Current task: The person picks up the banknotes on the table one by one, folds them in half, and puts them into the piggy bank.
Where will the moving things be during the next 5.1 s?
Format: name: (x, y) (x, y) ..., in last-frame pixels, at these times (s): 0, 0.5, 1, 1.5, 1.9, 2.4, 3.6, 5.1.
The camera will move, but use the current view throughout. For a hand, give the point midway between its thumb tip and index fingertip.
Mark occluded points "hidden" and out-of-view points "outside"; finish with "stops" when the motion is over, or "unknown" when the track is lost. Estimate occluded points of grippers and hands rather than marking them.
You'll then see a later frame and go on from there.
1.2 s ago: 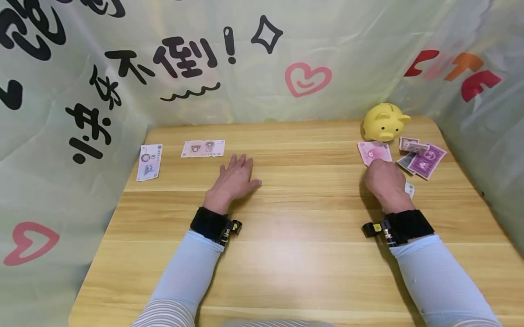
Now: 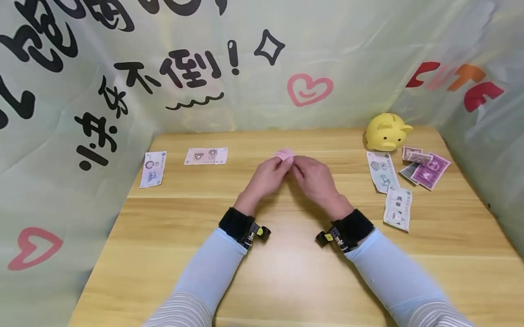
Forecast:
pink banknote: (285, 157) (289, 165) (285, 172) (282, 169) (286, 162) (293, 159) (291, 159) (289, 169)
left hand: (296, 158) (289, 162) (283, 163) (278, 158) (278, 156) (290, 155) (288, 156) (281, 152)

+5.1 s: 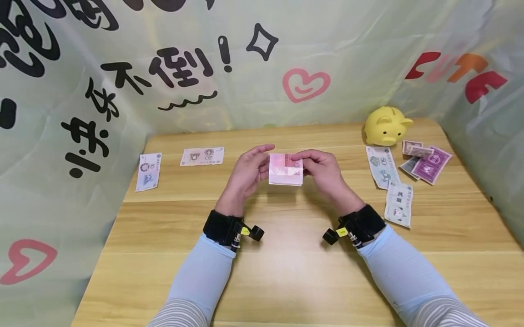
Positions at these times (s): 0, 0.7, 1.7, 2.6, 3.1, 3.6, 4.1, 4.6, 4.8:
left hand: (278, 152) (288, 164) (281, 168) (278, 160) (284, 170) (287, 172) (281, 168) stops
right hand: (300, 159) (299, 159) (301, 167) (304, 164) (301, 161) (296, 172) (295, 174) (298, 169) (299, 169)

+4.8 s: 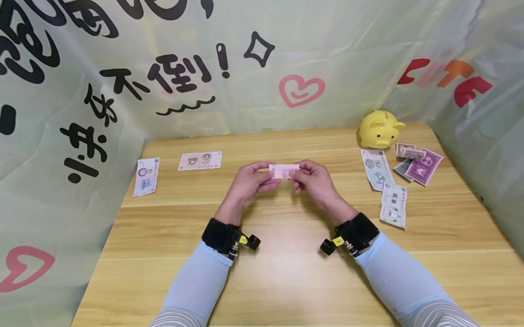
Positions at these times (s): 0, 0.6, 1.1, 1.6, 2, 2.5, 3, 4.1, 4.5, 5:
yellow piggy bank: (380, 130) (380, 130) (380, 130) (380, 130) (380, 130) (380, 130) (380, 130) (348, 132) (308, 139) (286, 144)
left hand: (279, 169) (276, 168) (280, 171) (286, 179) (281, 177) (281, 173) (275, 169) (278, 171) (278, 170) (274, 167)
right hand: (296, 172) (296, 167) (293, 171) (290, 181) (294, 178) (297, 173) (333, 142) (352, 125) (312, 135) (290, 141)

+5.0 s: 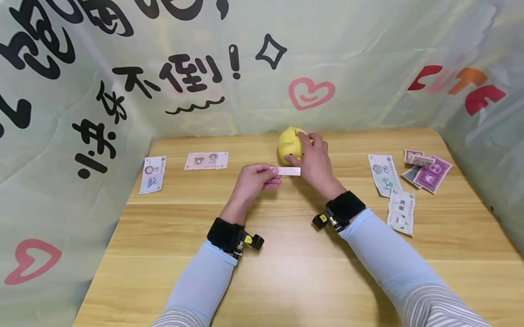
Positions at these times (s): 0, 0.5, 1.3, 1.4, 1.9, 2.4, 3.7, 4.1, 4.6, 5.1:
pink banknote: (286, 171) (288, 155) (308, 122) (306, 122) (301, 117) hidden hidden hidden hidden hidden
left hand: (282, 170) (284, 158) (298, 135) (300, 137) (300, 139) (299, 138) (295, 139) (299, 138) (285, 148) (279, 179)
right hand: (298, 144) (311, 149) (318, 114) (315, 114) (305, 113) (300, 129) (301, 136) (308, 136) (341, 153) (360, 173)

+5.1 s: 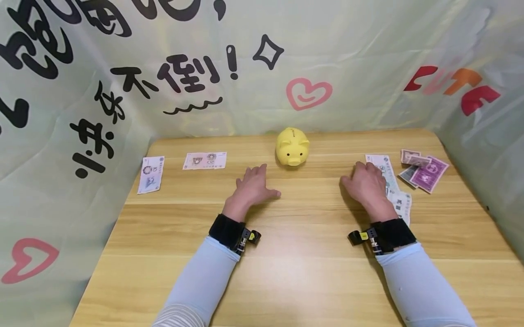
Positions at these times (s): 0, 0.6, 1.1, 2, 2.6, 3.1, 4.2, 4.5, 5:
pale green banknote: (384, 174) (343, 175) (335, 176) (334, 183) (315, 189) (313, 190) (281, 180) (285, 179) (290, 173)
right hand: (357, 173) (323, 177) (342, 172) (339, 177) (329, 175) (317, 186) (297, 194) (298, 182) (305, 168)

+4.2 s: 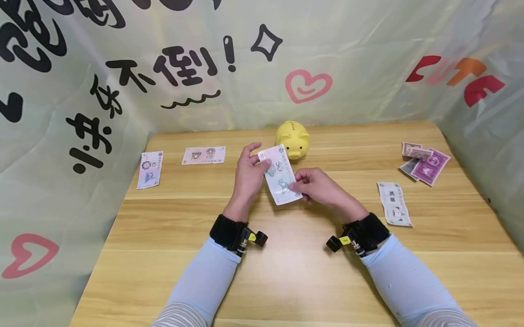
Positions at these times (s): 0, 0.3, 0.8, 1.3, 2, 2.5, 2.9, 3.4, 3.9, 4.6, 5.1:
pale green banknote: (280, 174) (284, 174) (290, 168) (289, 165) (292, 176) (287, 172) (283, 163) (290, 161) (292, 168) (293, 171) (289, 170)
left hand: (272, 153) (276, 152) (285, 165) (282, 162) (287, 166) (282, 161) (277, 154) (283, 162) (283, 162) (291, 165) (287, 166)
right hand: (296, 188) (298, 176) (305, 163) (306, 161) (306, 162) (301, 166) (299, 169) (307, 161) (309, 163) (303, 165) (300, 168)

